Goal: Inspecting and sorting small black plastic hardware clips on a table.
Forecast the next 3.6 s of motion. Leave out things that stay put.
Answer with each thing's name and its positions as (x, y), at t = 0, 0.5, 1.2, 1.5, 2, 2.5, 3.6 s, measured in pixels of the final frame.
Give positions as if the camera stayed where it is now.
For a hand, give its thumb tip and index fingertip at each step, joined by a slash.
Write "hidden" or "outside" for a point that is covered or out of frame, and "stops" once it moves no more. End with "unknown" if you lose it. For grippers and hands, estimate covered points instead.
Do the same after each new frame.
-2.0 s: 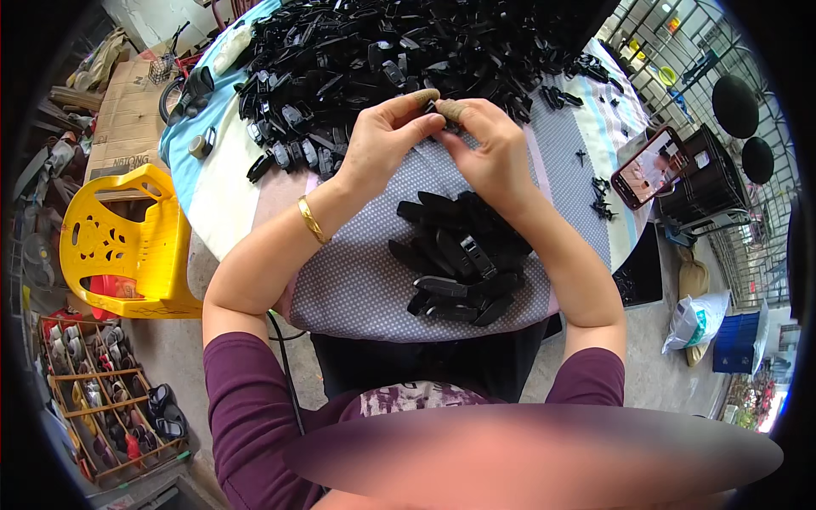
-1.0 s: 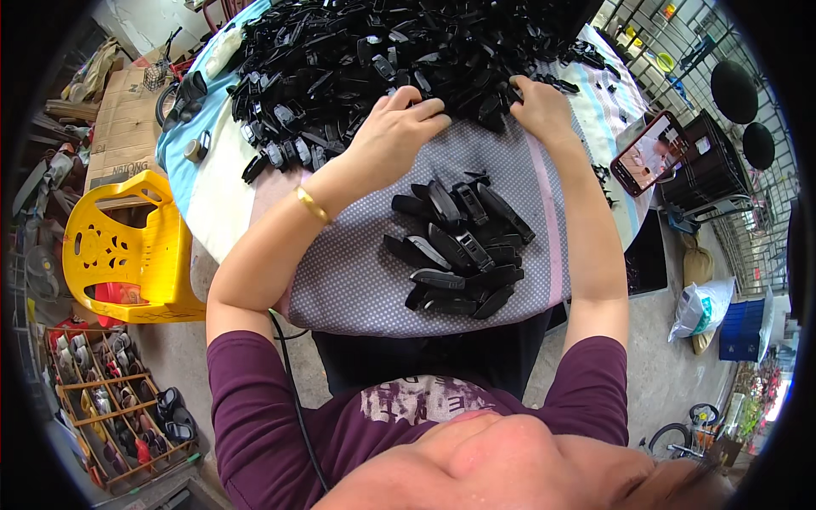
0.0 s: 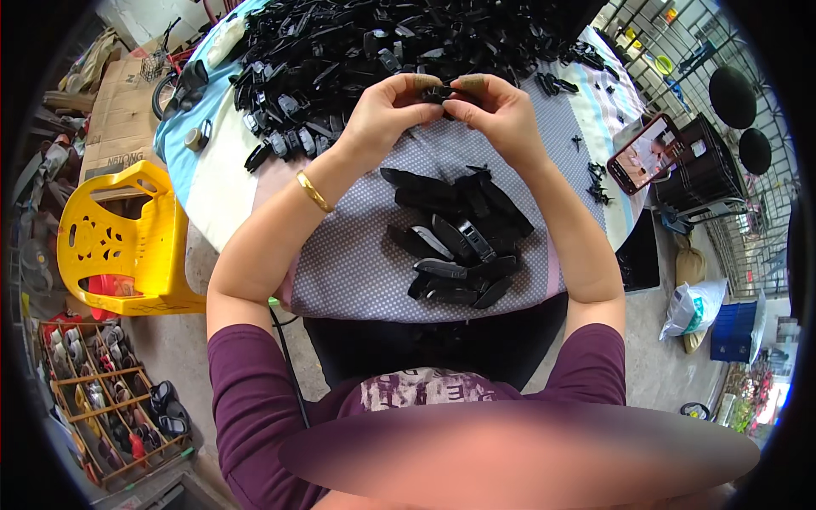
black plastic clip: (433, 94) (437, 101) (449, 131) (453, 130) (467, 195) hidden hidden
black plastic clip: hidden hidden hidden hidden hidden (485, 92) (465, 139)
black plastic clip lever: hidden hidden hidden hidden (569, 73) (507, 92) (493, 114)
left hand: (436, 111)/(438, 89) (430, 102)/(434, 72) (436, 125)/(448, 97) (445, 133)/(457, 101) (470, 205)/(489, 182) (487, 116)/(489, 97) (464, 134)/(470, 121)
right hand: (449, 108)/(449, 84) (447, 109)/(448, 89) (435, 147)/(437, 132) (437, 141)/(437, 116) (558, 71)/(569, 64) (500, 91)/(508, 82) (498, 119)/(486, 102)

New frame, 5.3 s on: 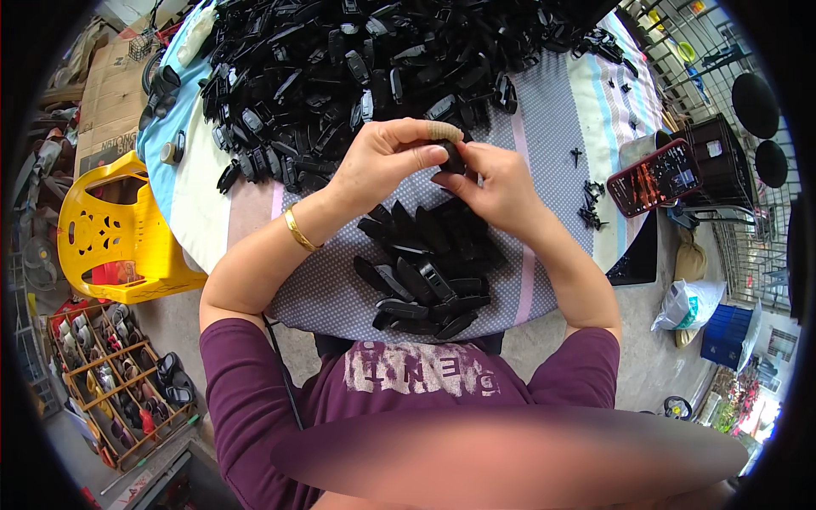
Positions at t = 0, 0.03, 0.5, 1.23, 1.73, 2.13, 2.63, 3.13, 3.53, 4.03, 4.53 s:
black plastic clip: hidden hidden (462, 131) (437, 135) (454, 125) (450, 131) (457, 149) (478, 223) hidden hidden hidden
black plastic clip lever: (506, 93) (506, 93) (510, 100) (463, 134) (470, 133) hidden hidden hidden hidden hidden hidden
black plastic clip: hidden hidden hidden hidden hidden hidden hidden hidden (439, 127) (457, 130) (454, 127)
black plastic clip lever: hidden hidden hidden (536, 96) (536, 96) (536, 96) (536, 96) (535, 99) (466, 117) (469, 136) hidden
left hand: (439, 161)/(454, 143) (440, 161)/(454, 140) (459, 152)/(470, 133) (437, 122)/(444, 111) (441, 131)/(451, 106) (446, 136)/(455, 107) (445, 151)/(462, 134) (471, 235)/(489, 200) (431, 138)/(435, 113) (446, 137)/(458, 117) (446, 134)/(454, 109)
right hand: (442, 178)/(451, 161) (446, 177)/(452, 160) (508, 108)/(510, 95) (469, 151)/(461, 121) (467, 148)/(466, 120) (461, 154)/(463, 127) (445, 173)/(452, 150) (531, 108)/(533, 92) (488, 126)/(474, 103) (477, 132)/(463, 121) (470, 139)/(465, 119)

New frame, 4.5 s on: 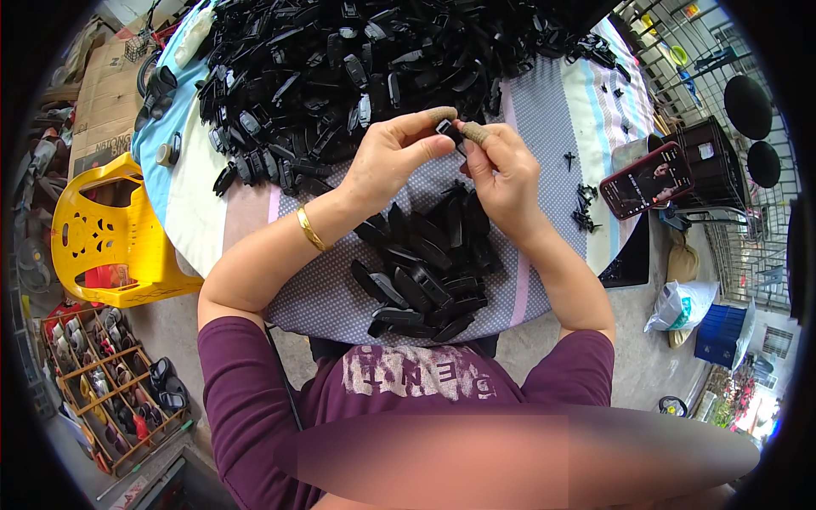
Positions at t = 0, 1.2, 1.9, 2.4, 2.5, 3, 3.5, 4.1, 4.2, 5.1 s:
black plastic clip: hidden (445, 133) (449, 128) (457, 131) (456, 131) (459, 145) (440, 146) hidden hidden hidden
black plastic clip lever: hidden (497, 110) (466, 135) (467, 145) (467, 145) hidden hidden hidden hidden hidden
black plastic clip lever: hidden hidden (511, 106) (511, 106) (511, 106) (511, 106) (511, 106) (511, 102) (512, 100) (481, 120)
left hand: (443, 138)/(450, 114) (439, 155)/(448, 129) (445, 137)/(455, 116) (442, 138)/(450, 111) (440, 139)/(449, 111) (442, 137)/(458, 119) (441, 140)/(452, 117) (434, 164)/(448, 147) (429, 158)/(442, 138) (444, 138)/(451, 116)
right hand: (466, 144)/(461, 124) (497, 119)/(495, 100) (472, 144)/(466, 117) (476, 139)/(467, 123) (474, 141)/(467, 124) (443, 166)/(449, 141) (456, 158)/(460, 124) (500, 117)/(498, 101) (515, 108)/(519, 94) (480, 130)/(484, 107)

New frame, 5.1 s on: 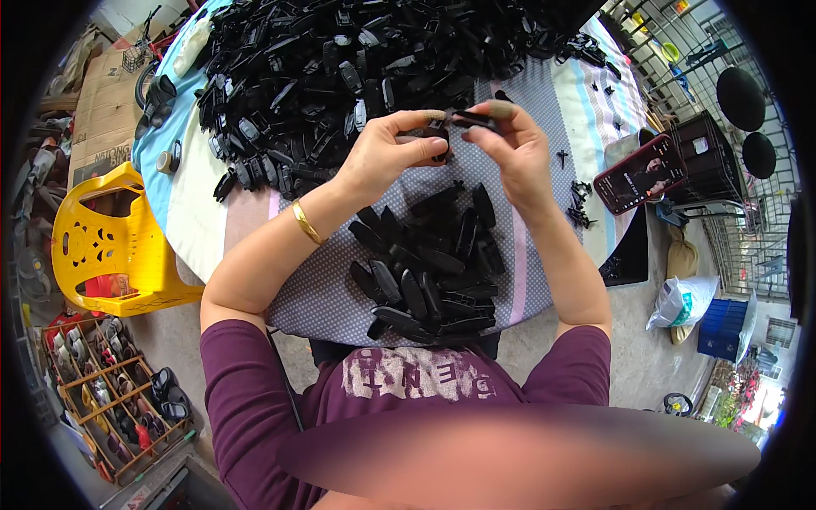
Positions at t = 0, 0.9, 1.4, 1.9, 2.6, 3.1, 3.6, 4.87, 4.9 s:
black plastic clip: (439, 140) (446, 133) (451, 148) (436, 203) hidden hidden hidden hidden hidden
black plastic clip lever: (473, 120) (454, 138) hidden hidden hidden hidden hidden hidden hidden
black plastic clip: hidden hidden hidden hidden (437, 124) (442, 125) (443, 130) (443, 201) (444, 205)
black plastic clip lever: (502, 97) (502, 97) (502, 97) (502, 97) (464, 116) (454, 128) hidden hidden hidden
left hand: (438, 140)/(445, 118) (432, 139)/(434, 111) (437, 143)/(449, 127) (443, 184)/(458, 152) (426, 114)/(441, 115) (433, 135)/(435, 105) (433, 137)/(441, 110) (447, 206)/(465, 174) (446, 211)/(463, 180)
right hand: (474, 131)/(476, 109) (450, 154)/(457, 135) (437, 166)/(440, 146) (474, 142)/(477, 119) (470, 126)/(468, 103) (450, 144)/(454, 118) (446, 147)/(455, 123) (475, 111)/(467, 81) (471, 110)/(465, 77)

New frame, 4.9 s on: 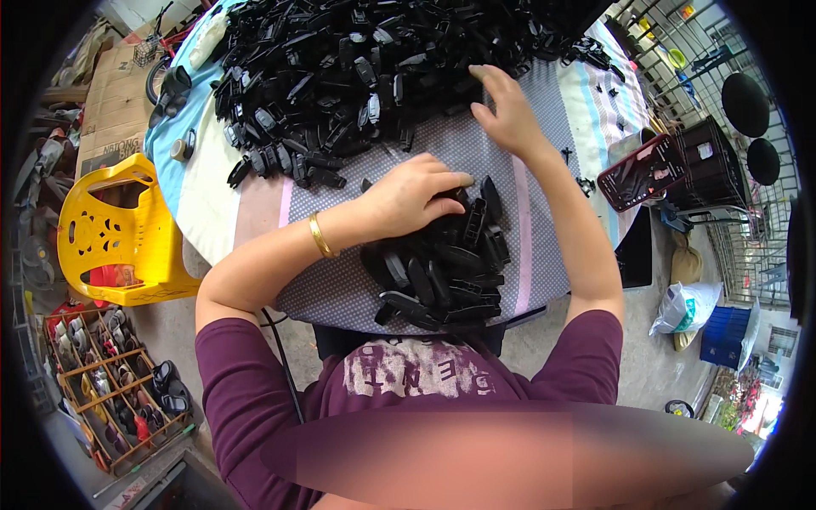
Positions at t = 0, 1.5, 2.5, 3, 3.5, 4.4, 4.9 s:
black plastic clip: hidden (418, 124) (412, 134) (421, 149) (417, 144) hidden hidden
black plastic clip: hidden hidden hidden hidden hidden (389, 138) (415, 132)
left hand: (451, 202)/(467, 172) (409, 149)/(411, 125) (405, 137)/(408, 93) (405, 151)/(423, 110) (421, 165)/(424, 124) (390, 165)/(386, 145) (409, 145)/(414, 119)
right hand: (475, 107)/(469, 76) (432, 131)/(420, 111) (418, 147)/(421, 127) (412, 167)/(414, 149) (427, 156)/(413, 129) (451, 129)/(452, 108) (441, 125)/(433, 116)

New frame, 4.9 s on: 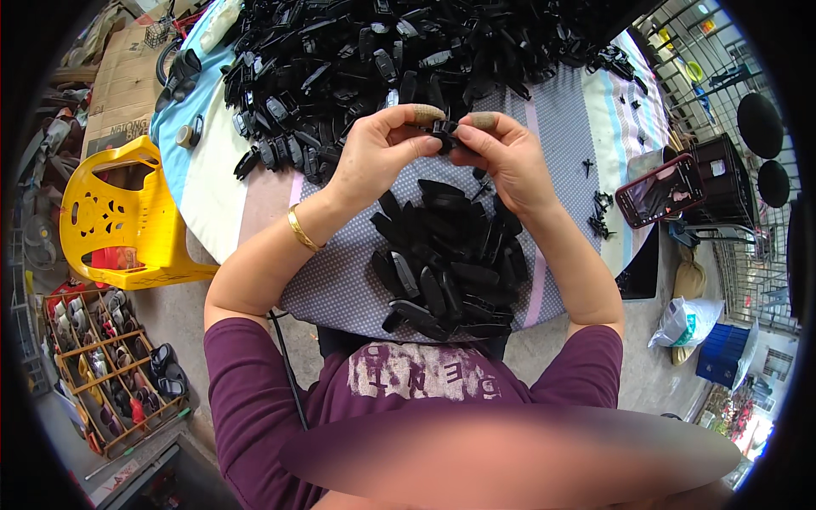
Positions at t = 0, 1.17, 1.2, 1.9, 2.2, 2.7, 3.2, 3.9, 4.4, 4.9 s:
black plastic clip: (440, 133) (448, 198) (453, 204) hidden hidden hidden hidden hidden hidden hidden
black plastic clip: hidden hidden hidden (416, 106) (442, 121) (445, 128) (446, 130) (440, 127) (450, 144) (438, 257)
black plastic clip lever: (481, 171) (483, 166) (483, 166) (460, 115) (454, 114) (457, 130) (455, 139) hidden hidden hidden
left hand: (433, 146)/(439, 119) (436, 207)/(455, 173) (436, 218)/(454, 189) (416, 111)/(413, 98) (440, 137)/(443, 104) (431, 132)/(436, 105) (429, 136)/(437, 109) (435, 133)/(440, 108) (432, 145)/(445, 125) (433, 161)/(428, 138)
right hand: (469, 128)/(460, 118) (493, 173)/(479, 152) (491, 174)/(477, 153) (474, 123)/(468, 109) (464, 121)/(453, 109) (466, 128)/(450, 118) (462, 137)/(450, 123) (449, 147)/(450, 126) (442, 168)/(445, 144) (456, 158)/(456, 145)

